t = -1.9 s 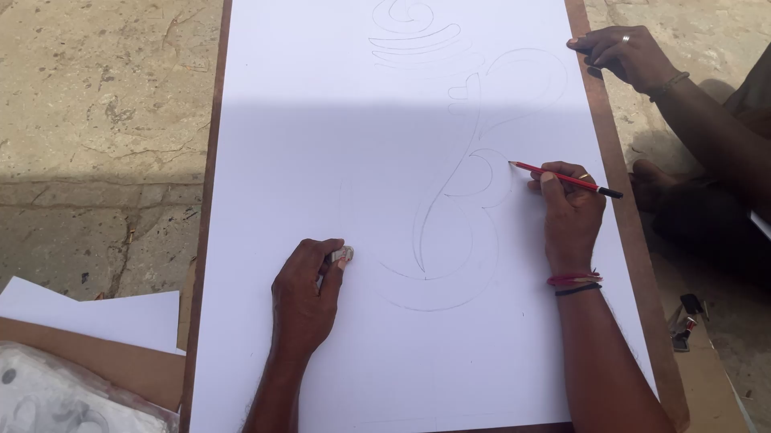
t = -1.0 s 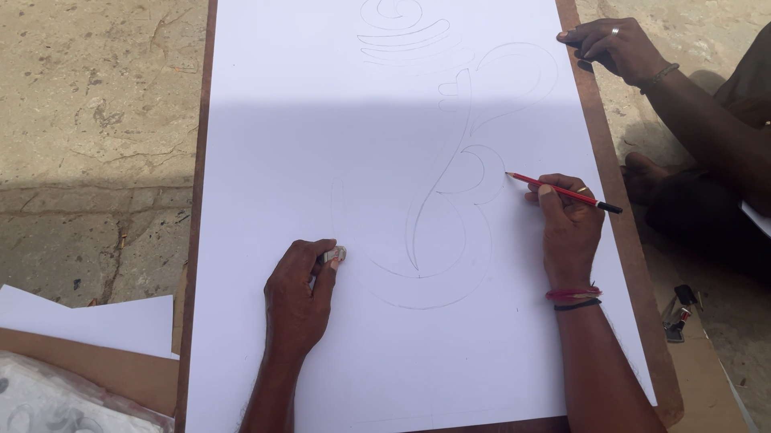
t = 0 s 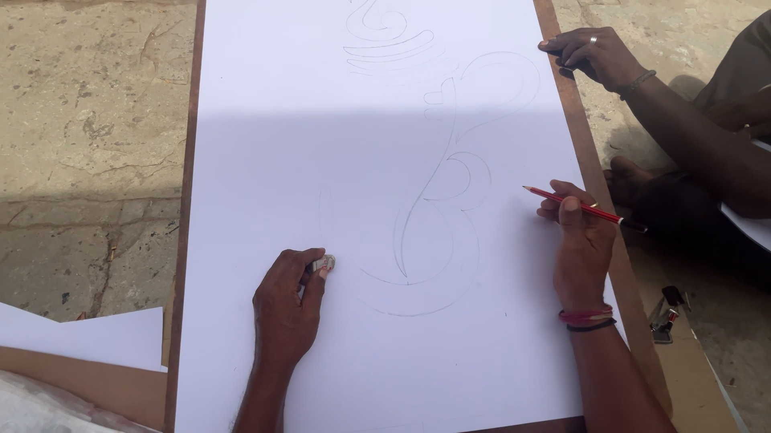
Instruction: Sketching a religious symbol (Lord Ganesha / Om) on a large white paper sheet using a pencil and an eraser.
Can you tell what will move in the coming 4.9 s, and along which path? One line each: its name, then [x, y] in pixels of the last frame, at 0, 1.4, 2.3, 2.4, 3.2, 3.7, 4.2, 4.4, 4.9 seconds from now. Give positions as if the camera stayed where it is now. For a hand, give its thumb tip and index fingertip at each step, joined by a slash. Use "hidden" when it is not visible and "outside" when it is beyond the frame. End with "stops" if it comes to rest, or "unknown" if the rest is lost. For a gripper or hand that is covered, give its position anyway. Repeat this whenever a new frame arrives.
red pencil with black end: [579, 207] [549, 197] [546, 215] [545, 216] [521, 223] [537, 220] [547, 212] [548, 210] [525, 221]
right hand: [564, 197]/[557, 181] [530, 193]/[522, 189] [526, 210]/[519, 206] [524, 212]/[518, 207] [502, 220]/[496, 215] [517, 216]/[510, 212] [526, 208]/[519, 204] [528, 204]/[522, 201] [507, 218]/[501, 213]

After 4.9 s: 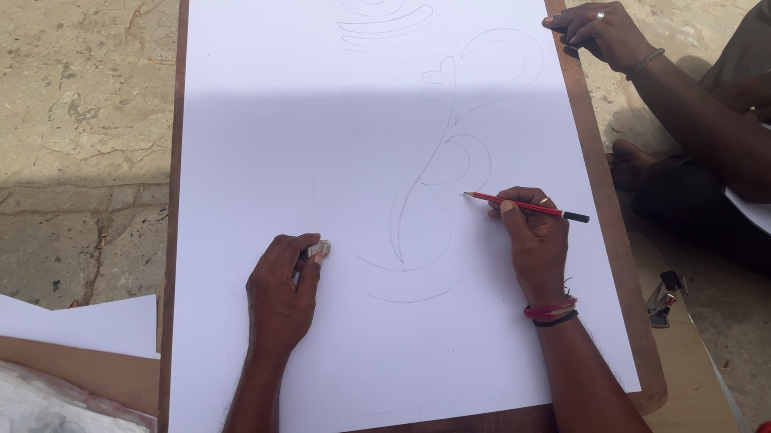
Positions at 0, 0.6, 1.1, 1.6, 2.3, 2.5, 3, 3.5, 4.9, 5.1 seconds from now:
red pencil with black end: [526, 206] [523, 208] [525, 209] [526, 208] [533, 220] [538, 226] [544, 239] [548, 253] [533, 302] [543, 294]
right hand: [508, 203]/[502, 198] [503, 205]/[497, 200] [505, 205]/[498, 201] [506, 205]/[499, 201] [513, 216]/[506, 211] [516, 221]/[509, 216] [522, 235]/[516, 228] [524, 248]/[519, 239] [511, 297]/[503, 285] [517, 291]/[511, 279]

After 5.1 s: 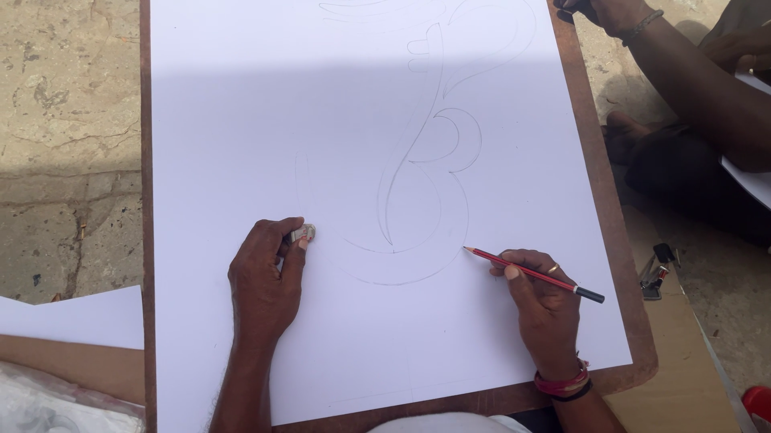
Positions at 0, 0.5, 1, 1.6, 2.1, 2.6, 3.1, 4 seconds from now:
red pencil with black end: [534, 273] [531, 273] [530, 275] [513, 293] [483, 301] [452, 294] [376, 161] [350, 141]
small grey-white eraser: [304, 233] [302, 233] [302, 232] [301, 234] [300, 234] [298, 234] [249, 233] [252, 231]
left hand: [303, 239]/[302, 226] [302, 238]/[301, 226] [301, 240]/[300, 225] [301, 238]/[299, 226] [298, 240]/[296, 225] [295, 241]/[296, 225] [249, 238]/[245, 224] [252, 237]/[249, 223]
right hand: [507, 271]/[501, 260] [507, 268]/[500, 257] [507, 272]/[501, 260] [489, 289]/[482, 277] [459, 298]/[452, 288] [428, 295]/[421, 287] [365, 159]/[357, 164] [336, 141]/[330, 142]

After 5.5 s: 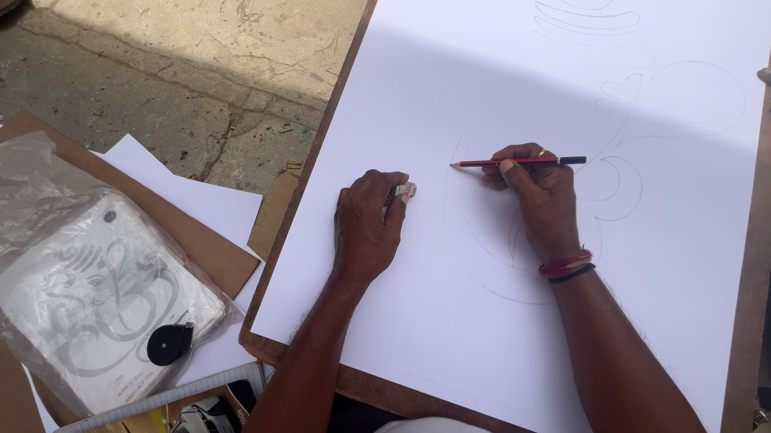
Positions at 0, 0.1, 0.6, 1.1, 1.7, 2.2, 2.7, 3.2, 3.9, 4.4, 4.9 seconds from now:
red pencil with black end: [518, 162] [518, 161] [525, 151] [525, 149] [519, 160] [516, 168] [513, 176] [512, 187] [511, 190] [510, 190] [510, 200]
right hand: [505, 161]/[495, 160] [506, 160]/[495, 158] [511, 147]/[502, 146] [513, 145]/[504, 144] [507, 157]/[496, 157] [503, 166]/[494, 165] [501, 175]/[490, 175] [499, 186]/[489, 187] [498, 189]/[487, 187] [498, 189]/[486, 189] [497, 200]/[486, 204]

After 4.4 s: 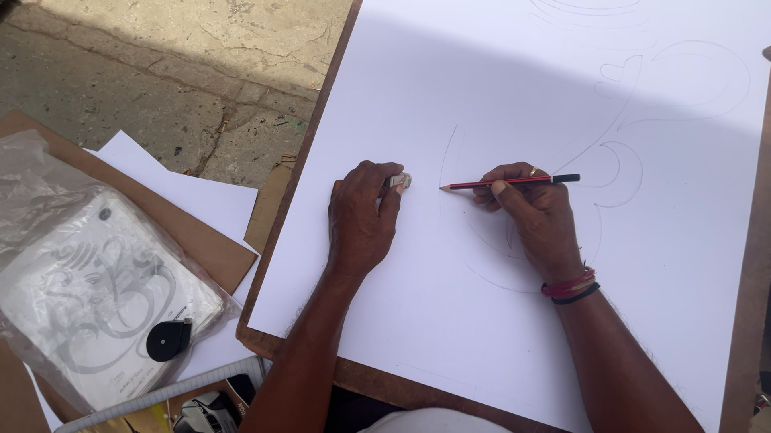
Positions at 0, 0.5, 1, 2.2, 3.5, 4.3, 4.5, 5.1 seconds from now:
red pencil with black end: [510, 183] [510, 193] [510, 205] [531, 239] [574, 268] [522, 124] [521, 126] [527, 129]
right hand: [497, 182]/[486, 182] [497, 194]/[486, 198] [497, 208]/[486, 209] [516, 243]/[505, 242] [558, 271]/[547, 269] [510, 119]/[501, 119] [510, 123]/[500, 122] [515, 124]/[506, 123]

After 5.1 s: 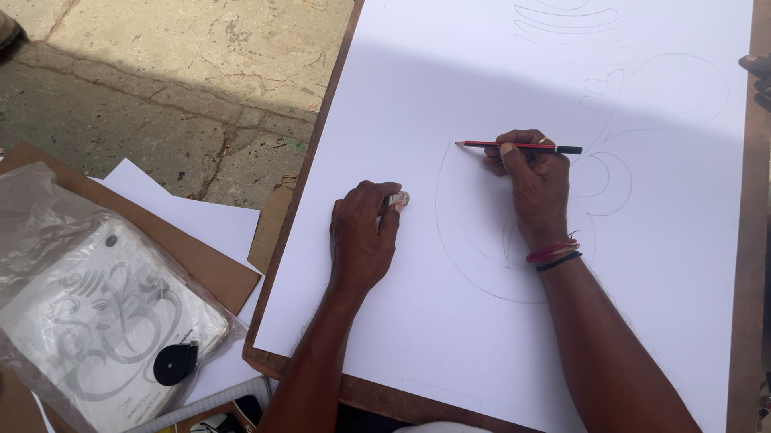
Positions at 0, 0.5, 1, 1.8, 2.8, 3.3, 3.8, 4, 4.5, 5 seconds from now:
red pencil with black end: [518, 147] [520, 151] [513, 146] [518, 150] [518, 163] [516, 172] [517, 186] [517, 193] [518, 207] [524, 222]
right hand: [507, 142]/[498, 142] [509, 148]/[500, 147] [501, 142]/[493, 142] [505, 147]/[497, 145] [506, 161]/[497, 159] [503, 170]/[494, 168] [504, 185]/[495, 183] [504, 191]/[494, 190] [507, 207]/[496, 206] [512, 222]/[503, 218]

